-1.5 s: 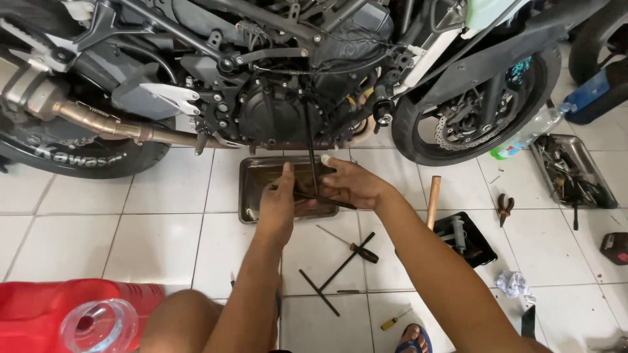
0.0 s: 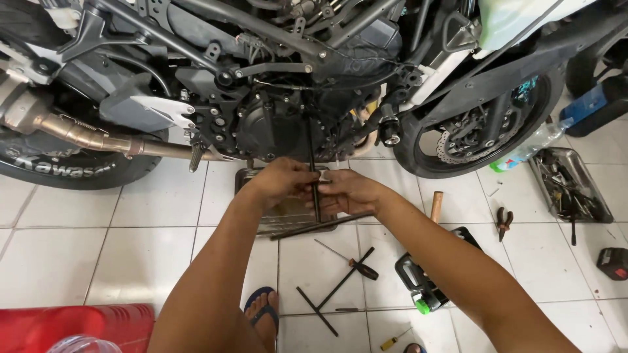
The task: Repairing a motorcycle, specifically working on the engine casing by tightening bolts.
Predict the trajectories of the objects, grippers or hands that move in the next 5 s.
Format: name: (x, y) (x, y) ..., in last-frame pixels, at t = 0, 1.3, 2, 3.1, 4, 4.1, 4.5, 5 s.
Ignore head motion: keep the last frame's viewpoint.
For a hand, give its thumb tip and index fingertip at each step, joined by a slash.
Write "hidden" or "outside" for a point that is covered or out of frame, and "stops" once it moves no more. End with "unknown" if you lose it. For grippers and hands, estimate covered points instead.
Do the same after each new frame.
long black T-handle socket wrench: (314, 176) (313, 179) (335, 192) (330, 188) stops
left hand: (319, 176)/(317, 180) (320, 166)/(313, 162) (340, 185)/(335, 180) (335, 181)/(328, 175) (333, 179)/(321, 171) (335, 183)/(322, 179) (338, 237)/(324, 239) (342, 229)/(329, 239)
right hand: (313, 187)/(317, 180) (316, 192)/(312, 181) (337, 218)/(343, 203) (331, 213)/(332, 196) (325, 243)/(338, 229) (323, 243)/(340, 222) (334, 234)/(344, 214) (343, 236)/(343, 217)

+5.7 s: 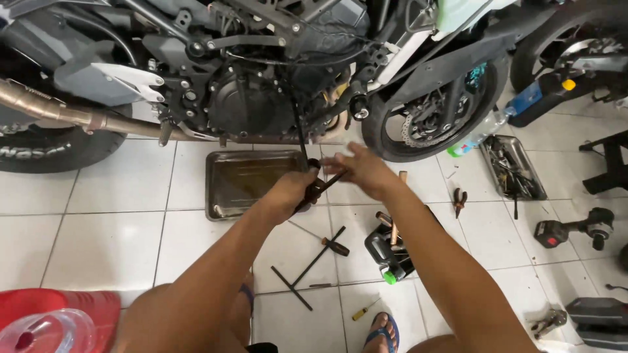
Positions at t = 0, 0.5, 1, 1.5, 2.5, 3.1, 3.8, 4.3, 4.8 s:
left hand: (319, 171)/(324, 188) (313, 174)/(308, 191) (316, 175)/(305, 186) (313, 173)/(310, 183) (314, 169)/(313, 177) (311, 167)/(311, 173) (310, 161)/(310, 171) (313, 159)/(310, 172) (314, 170)/(309, 181)
right hand: (337, 152)/(346, 145) (299, 163)/(303, 159) (297, 158)/(299, 156) (301, 159)/(313, 151) (303, 155)/(310, 150) (302, 152)/(311, 150) (299, 149)/(303, 151) (296, 149)/(300, 148) (294, 155)/(301, 154)

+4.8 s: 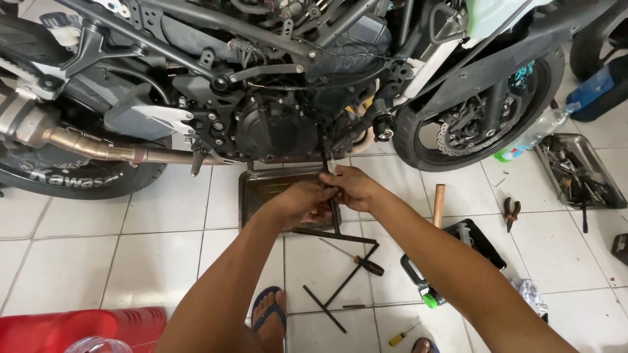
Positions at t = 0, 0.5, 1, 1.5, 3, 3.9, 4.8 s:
long black T-handle socket wrench: (329, 180) (332, 183) (333, 183) (335, 190) (336, 184) (334, 185) (343, 184)
left hand: (338, 190)/(334, 201) (342, 192)/(341, 202) (340, 190)/(340, 200) (343, 231)/(328, 237) (363, 221)/(352, 211) (292, 201)/(313, 225) (324, 222)/(317, 218)
right hand: (318, 175)/(326, 171) (321, 178)/(336, 170) (340, 185)/(344, 192) (345, 232)/(351, 210) (384, 238)/(369, 218) (351, 231)/(352, 207) (327, 216)/(330, 203)

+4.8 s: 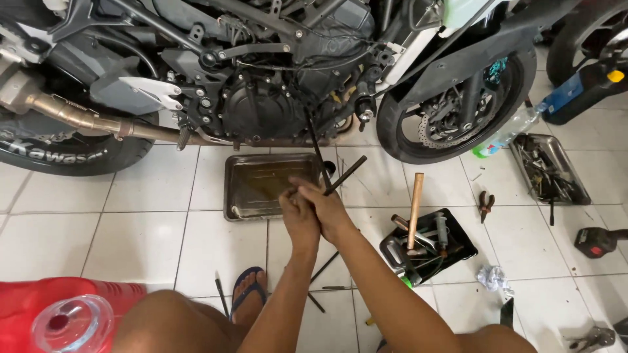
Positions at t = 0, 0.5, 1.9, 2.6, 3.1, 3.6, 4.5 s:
long black T-handle socket wrench: (320, 159) (311, 147) (311, 154) (300, 162) stops
left hand: (300, 194)/(294, 192) (341, 149)/(340, 152) (326, 190)/(323, 196) (278, 185)/(293, 174) (319, 185)/(303, 176) (319, 177)/(331, 195) (294, 165)/(290, 159)
right hand: (302, 187)/(307, 178) (311, 197)/(317, 180) (319, 162)/(323, 166) (348, 194)/(338, 190) (345, 190)/(341, 208) (257, 194)/(264, 172) (355, 186)/(352, 201)

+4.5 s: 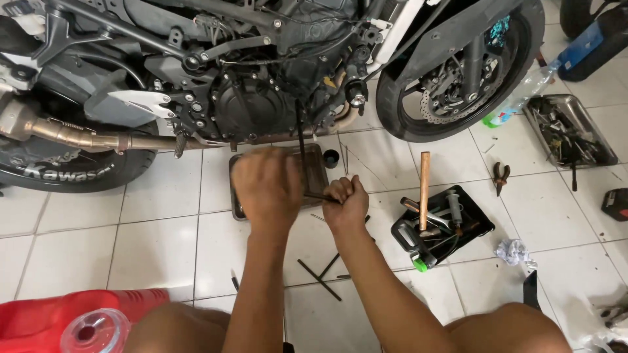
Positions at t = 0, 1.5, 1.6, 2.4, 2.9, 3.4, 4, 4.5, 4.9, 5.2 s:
long black T-handle socket wrench: (302, 157) (316, 159) (315, 160) (314, 160) (311, 157) stops
left hand: (287, 163)/(283, 157) (311, 195)/(327, 192) (314, 199)/(332, 196) (303, 194)/(325, 193) (322, 192)/(318, 194) (327, 203)/(318, 207) (313, 195)/(315, 199) (324, 197)/(314, 201) (327, 202)/(323, 213) (319, 203)/(310, 201)
right hand: (357, 174)/(355, 190) (316, 170)/(317, 164) (317, 172)/(318, 167) (310, 167)/(319, 166) (309, 165)/(321, 168) (310, 168)/(320, 167) (311, 166)/(322, 168) (310, 166)/(320, 168) (308, 167)/(317, 165) (307, 170)/(319, 170)

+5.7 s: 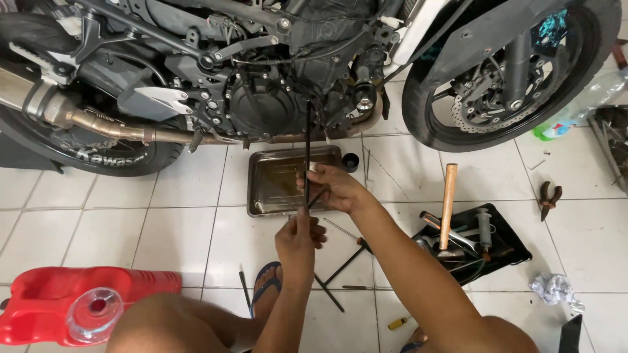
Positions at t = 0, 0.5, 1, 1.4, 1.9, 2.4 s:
left hand: (302, 207)/(316, 218) (296, 210)/(309, 209) (239, 233)/(250, 235) (240, 156)/(249, 159) (291, 122)/(294, 127) (307, 110)/(315, 116)

